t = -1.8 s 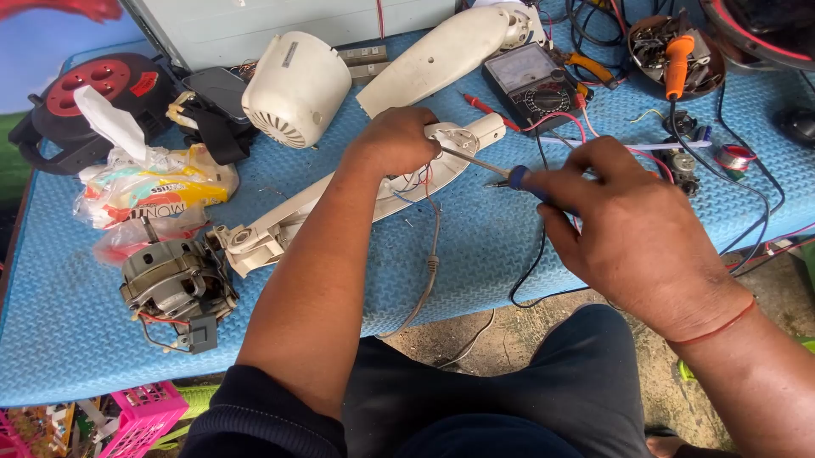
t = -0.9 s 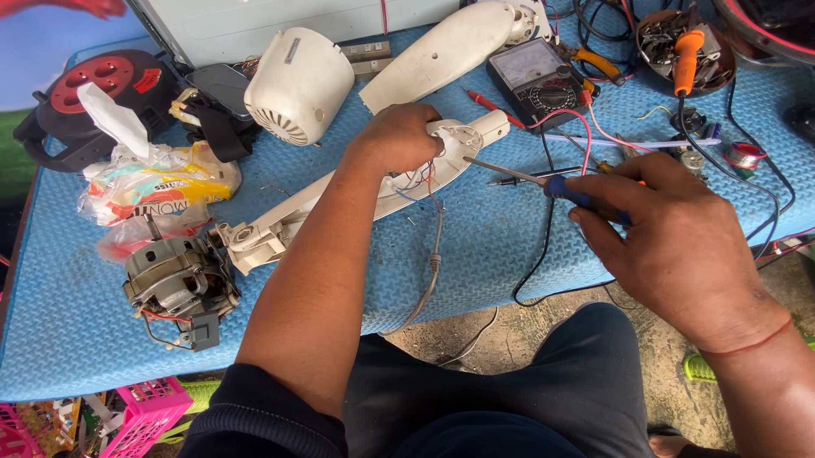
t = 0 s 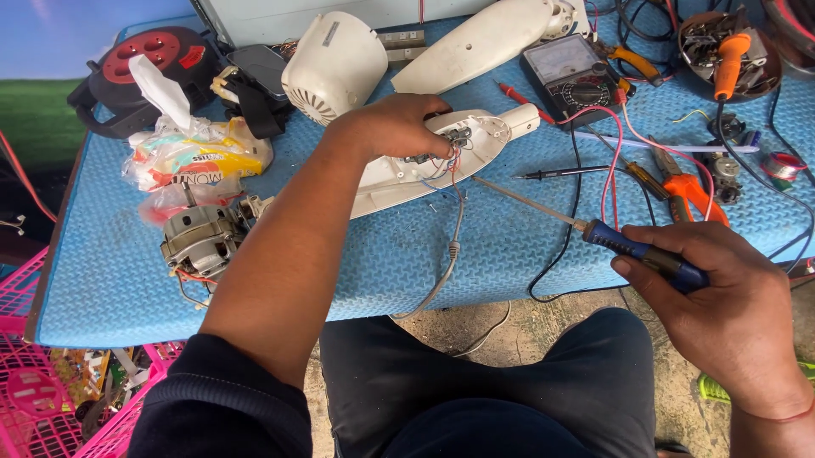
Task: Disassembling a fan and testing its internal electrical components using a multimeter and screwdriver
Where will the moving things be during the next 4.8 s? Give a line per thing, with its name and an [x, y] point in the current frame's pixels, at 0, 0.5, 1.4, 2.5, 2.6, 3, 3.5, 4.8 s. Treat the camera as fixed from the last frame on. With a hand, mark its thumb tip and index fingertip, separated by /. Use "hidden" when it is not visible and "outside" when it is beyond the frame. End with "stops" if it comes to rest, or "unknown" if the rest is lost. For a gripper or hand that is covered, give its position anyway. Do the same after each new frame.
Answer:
blue-handled screwdriver: [593, 232] [526, 219] [493, 210] [467, 196] [471, 196] [466, 191] [463, 190] [449, 194]
left hand: [452, 155]/[449, 117] [439, 145]/[432, 133] [440, 142]/[430, 134] [440, 139]/[431, 131] [441, 139]/[431, 129] [439, 142]/[429, 133] [438, 141]/[429, 126] [439, 141]/[428, 133]
right hand: [622, 267]/[630, 230] [549, 253]/[556, 220] [519, 246]/[520, 207] [496, 238]/[482, 202] [492, 242]/[503, 167] [499, 227]/[467, 192] [510, 223]/[468, 190] [493, 233]/[458, 212]

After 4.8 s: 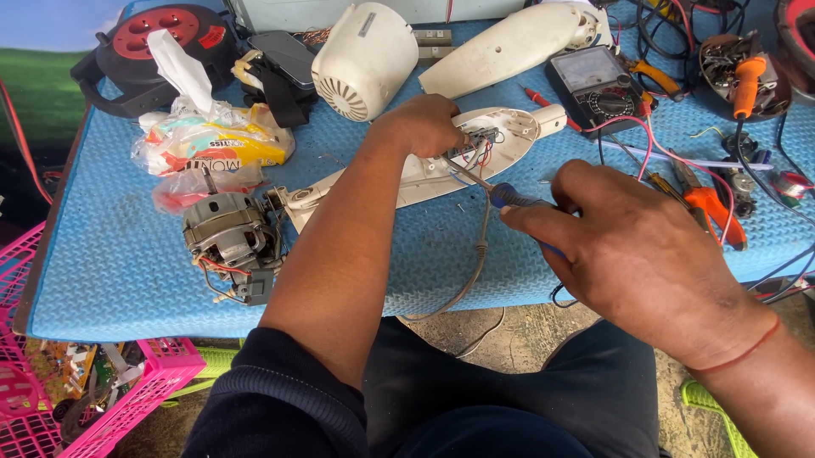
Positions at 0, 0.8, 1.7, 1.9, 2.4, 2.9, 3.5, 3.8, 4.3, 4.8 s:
blue-handled screwdriver: [499, 193] [505, 183] [512, 183] [510, 177] [504, 176] [505, 175] [509, 170] [514, 164] [533, 166] [658, 223]
right hand: [543, 236]/[510, 212] [557, 219]/[508, 191] [520, 218]/[533, 184] [553, 199]/[508, 156] [536, 202]/[536, 189] [523, 218]/[514, 150] [522, 190]/[545, 168] [544, 183]/[520, 160] [557, 187]/[551, 160] [680, 249]/[703, 220]

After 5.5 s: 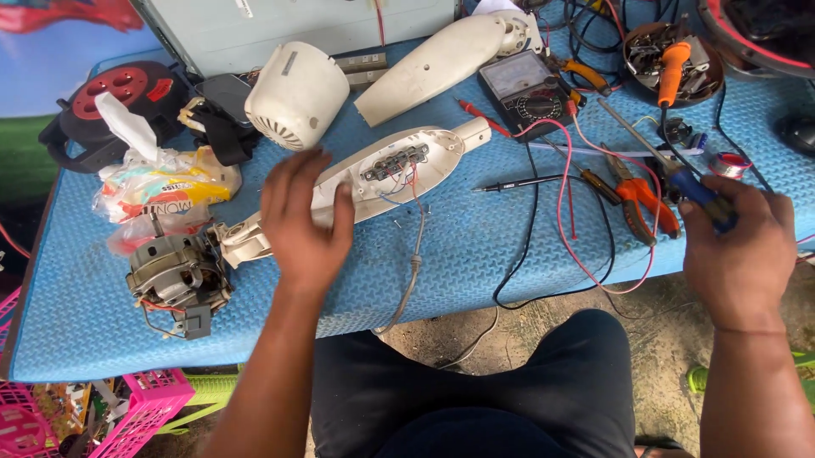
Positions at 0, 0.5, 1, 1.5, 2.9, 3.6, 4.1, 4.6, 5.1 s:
blue-handled screwdriver: [672, 170] [650, 157] [638, 155] stops
push-button switch assembly with wires: [396, 162] [396, 162] [396, 162] [392, 165] [401, 167] [409, 170] [418, 203] [409, 261] [415, 277]
left hand: [340, 181]/[331, 158] [345, 246]/[337, 232] [358, 247]/[350, 228] [355, 245]/[346, 224] [362, 247]/[297, 200] [363, 246]/[298, 197] [363, 246]/[304, 196] [365, 247]/[367, 229] [363, 252]/[364, 241]
right hand: [690, 212]/[714, 178] [673, 195]/[675, 161] [545, 182]/[552, 158] [426, 183]/[404, 147] [415, 176]/[400, 154] [423, 179]/[406, 157] [428, 208]/[416, 193] [422, 270]/[405, 249] [419, 171]/[424, 167]

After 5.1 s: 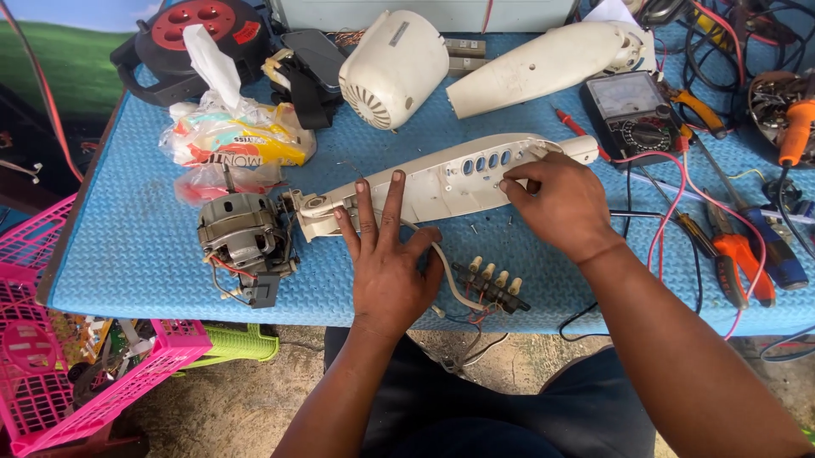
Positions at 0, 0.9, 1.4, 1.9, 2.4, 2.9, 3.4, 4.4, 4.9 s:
push-button switch assembly with wires: [489, 289] [489, 289] [489, 289] [489, 289] [489, 289] [489, 289] [489, 289] [489, 289] [510, 300]
black multimeter probe: [624, 212] [624, 212] [624, 212] [624, 212] [624, 212] [612, 206] [602, 201] [611, 214] [611, 214]
left hand: [434, 250]/[439, 239] [433, 250]/[439, 238] [433, 251]/[438, 238] [433, 252]/[438, 239] [433, 251]/[438, 238] [433, 244]/[438, 240] [433, 245]/[440, 240] [434, 243]/[440, 237] [420, 264]/[430, 250]
right hand: [507, 177]/[511, 173] [462, 188]/[465, 188] [467, 196]/[467, 190] [503, 195]/[490, 194] [466, 229]/[441, 206] [552, 250]/[549, 245] [588, 211]/[569, 205] [508, 328]/[519, 269] [514, 335]/[539, 290]

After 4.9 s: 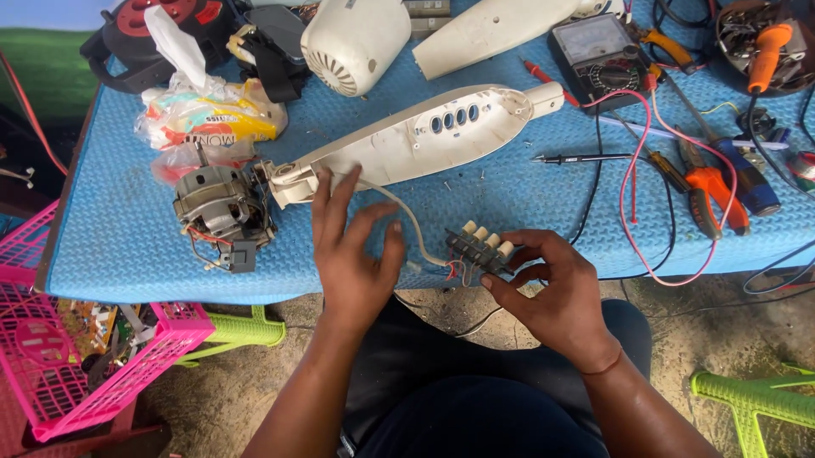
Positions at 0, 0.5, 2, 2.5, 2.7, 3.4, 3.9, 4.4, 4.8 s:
push-button switch assembly with wires: [481, 251] [489, 298] [452, 296] [451, 301] [455, 302] [451, 309] [454, 312] [458, 312] [450, 321]
left hand: [389, 221]/[396, 206] [448, 334]/[419, 279] [444, 307]/[434, 283] [453, 317]/[441, 287] [451, 316]/[439, 290] [449, 320]/[441, 292] [428, 311]/[438, 286] [432, 307]/[443, 284] [424, 303]/[440, 296]
right hand: [489, 285]/[510, 239] [492, 306]/[495, 289] [468, 314]/[471, 283] [471, 299]/[476, 275] [466, 307]/[458, 279] [462, 307]/[448, 288] [722, 215]/[733, 200] [593, 172]/[577, 150] [590, 170]/[576, 155]

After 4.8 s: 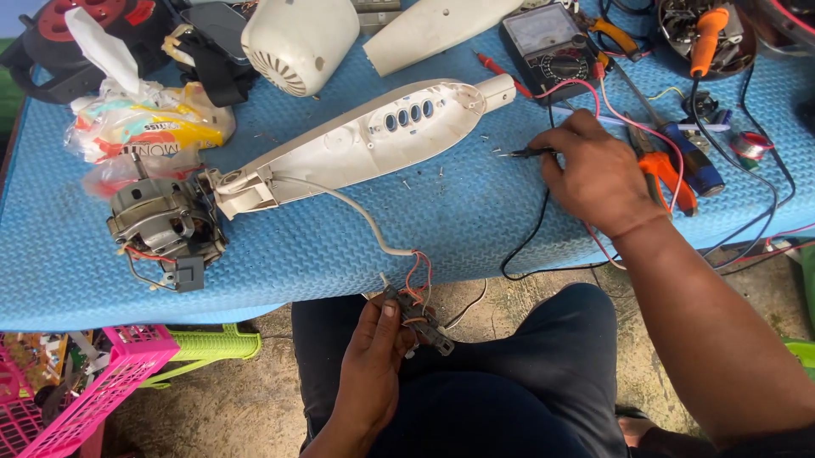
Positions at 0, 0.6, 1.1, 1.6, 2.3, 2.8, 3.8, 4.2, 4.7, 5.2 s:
push-button switch assembly with wires: [418, 321] [421, 323] [414, 325] [419, 323] [447, 291] [460, 279] [436, 293] [424, 300] [422, 298] [414, 303]
black multimeter probe: [537, 151] [615, 191] [533, 243] [517, 253] [488, 257] [468, 249] [450, 253] [444, 260] [446, 263] [439, 266]
red multimeter probe: [504, 75] [504, 75] [504, 75] [504, 75] [504, 75] [504, 75] [594, 158] [586, 182] [575, 189] [570, 183]
left hand: [389, 304]/[406, 295] [392, 300]/[405, 293] [385, 302]/[411, 301] [383, 305]/[414, 292] [463, 309]/[456, 264] [469, 294]/[469, 259] [441, 302]/[436, 257] [430, 306]/[429, 261] [423, 306]/[431, 273] [414, 311]/[423, 269]
right hand: [548, 157]/[534, 143] [625, 207]/[616, 194] [534, 278]/[539, 244] [529, 290]/[529, 258] [501, 302]/[504, 275] [487, 315]/[503, 297] [722, 187]/[733, 182] [668, 259]/[693, 225] [477, 295]/[476, 273] [580, 213]/[593, 188]

